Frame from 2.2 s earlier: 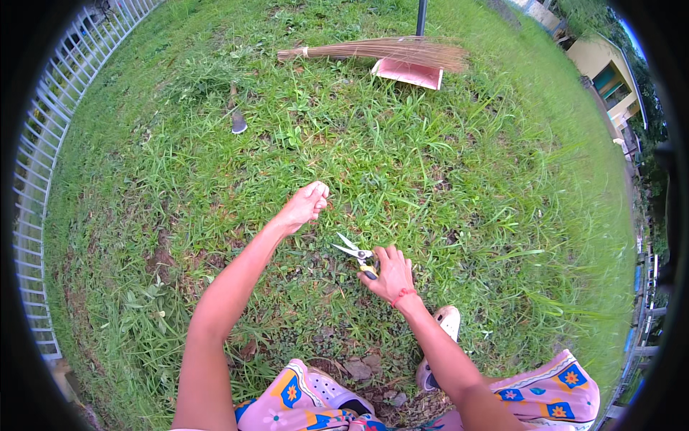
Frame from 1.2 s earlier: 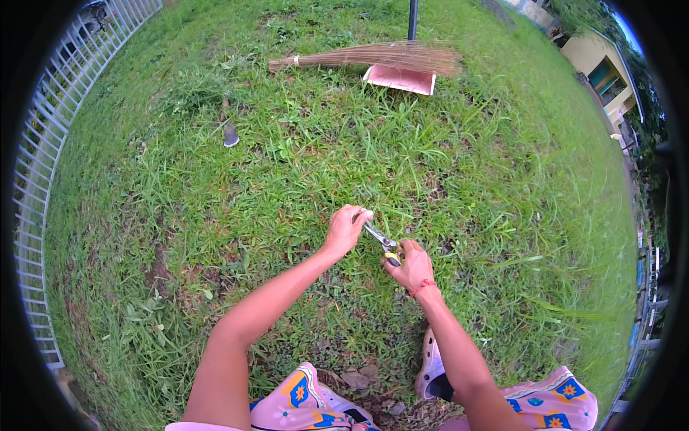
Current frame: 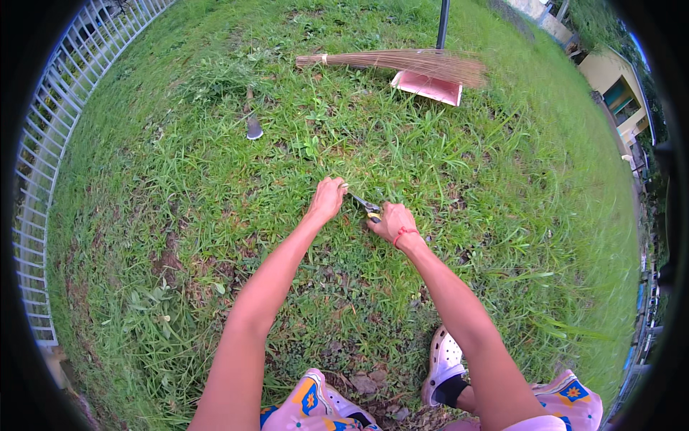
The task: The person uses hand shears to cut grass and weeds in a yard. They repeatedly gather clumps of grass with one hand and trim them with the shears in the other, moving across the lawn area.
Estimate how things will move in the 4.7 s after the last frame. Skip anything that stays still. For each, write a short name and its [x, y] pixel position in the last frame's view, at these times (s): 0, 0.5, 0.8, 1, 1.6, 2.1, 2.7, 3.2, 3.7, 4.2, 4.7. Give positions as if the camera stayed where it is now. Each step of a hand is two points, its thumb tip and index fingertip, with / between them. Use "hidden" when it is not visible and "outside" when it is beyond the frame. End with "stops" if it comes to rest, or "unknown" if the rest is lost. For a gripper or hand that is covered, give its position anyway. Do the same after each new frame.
yellow-handled garden shears: [371, 209] [353, 211] [374, 194] [362, 195] [339, 195] [347, 170] [343, 202] [332, 159] [322, 168] [261, 185] [256, 152]
small bunch of thin grass stalks: [344, 183] [329, 171] [354, 160] [339, 136] [319, 129] [197, 127] [331, 168] [324, 125] [269, 167] [218, 143] [234, 121]
left hand: [346, 187]/[338, 188] [331, 174]/[326, 183] [354, 156]/[350, 166] [345, 143]/[346, 153] [325, 143]/[329, 154] [219, 150]/[213, 173] [322, 186]/[315, 183] [323, 153]/[313, 145] [275, 188]/[269, 186] [229, 159]/[227, 157] [241, 129]/[246, 135]
right hand: [370, 228]/[385, 213] [351, 227]/[368, 213] [370, 210]/[388, 193] [363, 209]/[377, 196] [350, 209]/[351, 185] [359, 194]/[360, 184] [358, 216]/[356, 194] [338, 176]/[343, 153] [327, 185]/[329, 160] [265, 195]/[273, 183] [252, 143]/[250, 159]

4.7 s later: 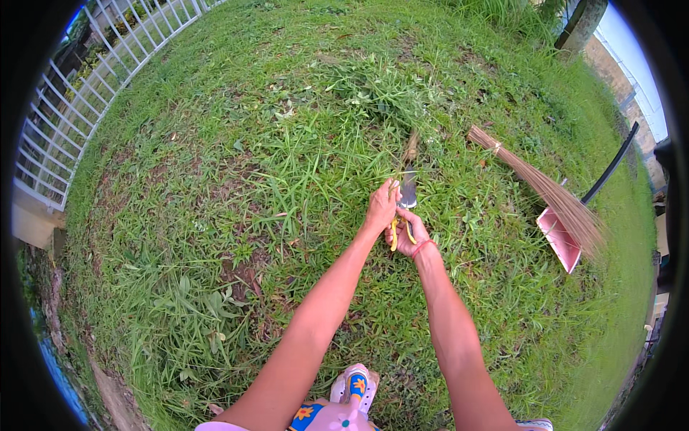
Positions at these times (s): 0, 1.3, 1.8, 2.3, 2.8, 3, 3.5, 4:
yellow-handled garden shears: [398, 220] [317, 224] [293, 224] [385, 235] [364, 220] [334, 215] [459, 248] [457, 255]
small bunch of thin grass stalks: [397, 178] [326, 197] [255, 182] [338, 171] [343, 171] [343, 173] [269, 178] [269, 178]
left hand: [396, 185]/[395, 192] [310, 209]/[303, 201] [272, 191]/[271, 193] [343, 207]/[327, 191] [341, 201]/[331, 195] [334, 200]/[326, 192] [359, 192]/[355, 168] [447, 215]/[447, 206]
right hand: [399, 208]/[387, 221] [320, 240]/[331, 219] [303, 239]/[305, 217] [382, 252]/[397, 234] [364, 237]/[379, 218] [338, 231]/[351, 213] [450, 260]/[469, 250] [452, 264]/[467, 260]

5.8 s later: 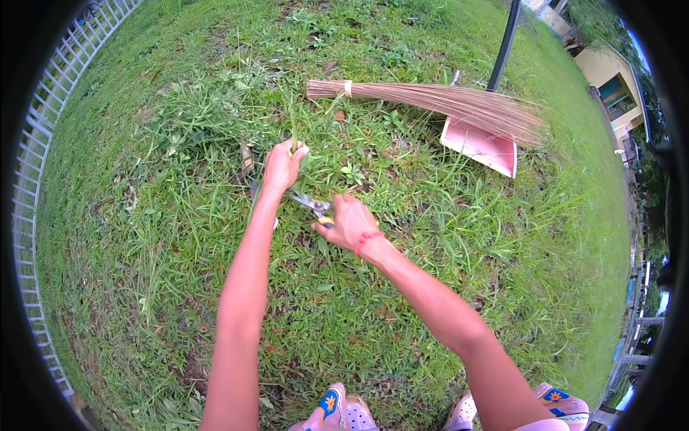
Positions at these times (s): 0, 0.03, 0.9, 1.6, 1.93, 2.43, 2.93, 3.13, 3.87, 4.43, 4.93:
yellow-handled garden shears: [321, 209] [332, 222] [352, 282] [430, 287] [441, 244] [460, 246] [481, 274] [476, 258] [479, 288] [473, 279] [475, 324]
bunch of long green grass blades: [294, 140] [292, 146] [332, 233] [370, 202] [435, 205] [449, 206] [476, 228] [479, 236] [496, 267] [482, 242] [445, 279]
left hand: [308, 151]/[300, 151] [306, 156]/[299, 157] [342, 243]/[334, 232] [375, 227]/[364, 217] [434, 231]/[427, 211] [455, 227]/[447, 214] [474, 249]/[475, 231] [473, 242]/[474, 229] [488, 281]/[481, 265] [489, 257]/[480, 253] [426, 309]/[437, 287]
right hand: [317, 222]/[340, 208] [326, 233]/[347, 223] [342, 291]/[338, 301] [421, 304]/[436, 290] [437, 261]/[454, 247] [454, 260]/[472, 249] [472, 285]/[490, 278] [467, 268]/[483, 262] [473, 299]/[488, 289] [470, 294]/[483, 284] [473, 336]/[486, 318]

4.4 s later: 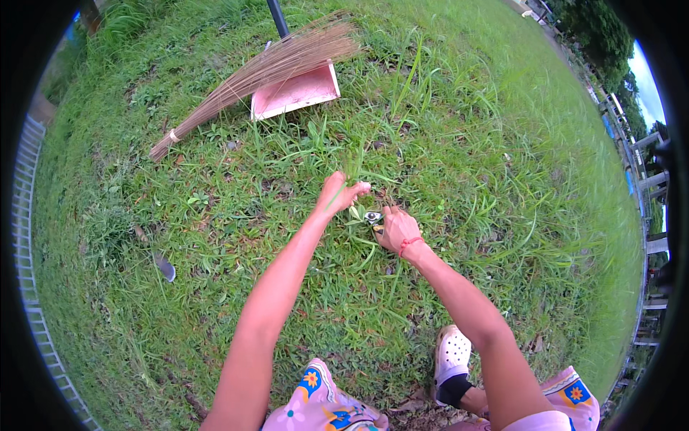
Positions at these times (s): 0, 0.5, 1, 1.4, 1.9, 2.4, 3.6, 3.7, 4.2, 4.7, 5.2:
yellow-handled garden shears: [374, 218] [401, 261] [391, 240] [445, 303] [381, 297] [436, 281] [381, 278] [398, 298] [474, 267] [467, 263] [464, 262]
bunch of long green grass blades: [353, 178] [329, 238] [317, 217] [350, 279] [350, 279] [414, 262] [347, 240] [359, 236] [465, 229] [457, 218] [448, 206]
left hand: [370, 187]/[361, 189] [324, 276]/[329, 248] [338, 240]/[330, 239] [358, 317]/[350, 293] [359, 294]/[350, 290] [419, 276]/[409, 269] [369, 259]/[363, 257] [381, 260]/[379, 255] [469, 255]/[461, 240] [461, 249]/[441, 251] [456, 237]/[437, 233]
right hand: [379, 234]/[389, 216] [411, 274]/[411, 249] [399, 258]/[402, 234] [462, 325]/[435, 313] [394, 308]/[395, 289] [441, 296]/[445, 272] [391, 291]/[394, 271] [410, 308]/[413, 288] [475, 281]/[484, 263] [471, 275]/[477, 258] [467, 275]/[474, 259]

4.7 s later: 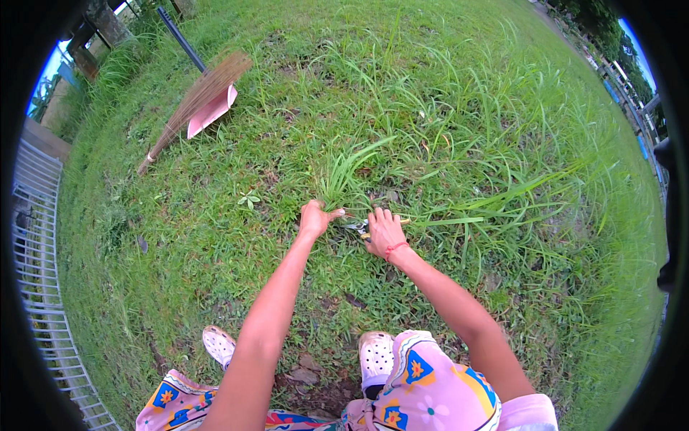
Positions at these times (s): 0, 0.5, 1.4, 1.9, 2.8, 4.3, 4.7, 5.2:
yellow-handled garden shears: [363, 227] [358, 227] [360, 195] [343, 190] [341, 208] [414, 258] [374, 227] [443, 257]
bunch of long green grass blades: [335, 181] [320, 171] [342, 156] [331, 153] [303, 159] [381, 198] [374, 198] [389, 194]
left hand: [345, 212]/[325, 215] [332, 199]/[319, 199] [343, 176]/[338, 171] [334, 175]/[327, 170] [317, 179]/[314, 179] [376, 218]/[366, 204] [359, 214]/[364, 202] [388, 218]/[384, 205]
right hand: [371, 241]/[376, 222] [363, 241]/[370, 223] [361, 207]/[374, 196] [345, 198]/[354, 186] [332, 209]/[328, 220] [411, 275]/[426, 255] [369, 243]/[387, 227] [436, 272]/[455, 256]

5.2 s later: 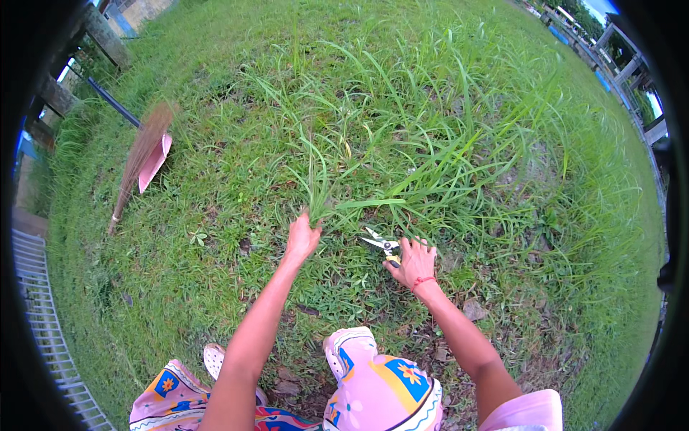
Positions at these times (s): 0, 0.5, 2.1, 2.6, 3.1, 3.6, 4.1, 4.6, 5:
yellow-handled garden shears: [390, 248] [424, 258] [420, 225] [418, 219] [399, 211] [400, 212] [406, 225] [385, 207] [388, 209]
bunch of long green grass blades: [319, 199] [360, 188] [393, 170] [397, 184] [401, 182] [371, 156] [383, 154] [381, 151] [376, 157]
left hand: [323, 223]/[317, 212] [367, 212]/[358, 210] [400, 201]/[390, 193] [399, 212]/[393, 208] [382, 198]/[382, 186] [380, 184]/[376, 181] [381, 181]/[375, 177] [379, 175]/[376, 171] [378, 177]/[376, 175]
right hand: [385, 264]/[403, 244] [416, 274]/[434, 253] [422, 240]/[435, 222] [422, 235]/[430, 216] [406, 220]/[413, 203] [406, 229]/[415, 208] [404, 238]/[413, 235] [390, 210]/[369, 220] [387, 208]/[378, 221]

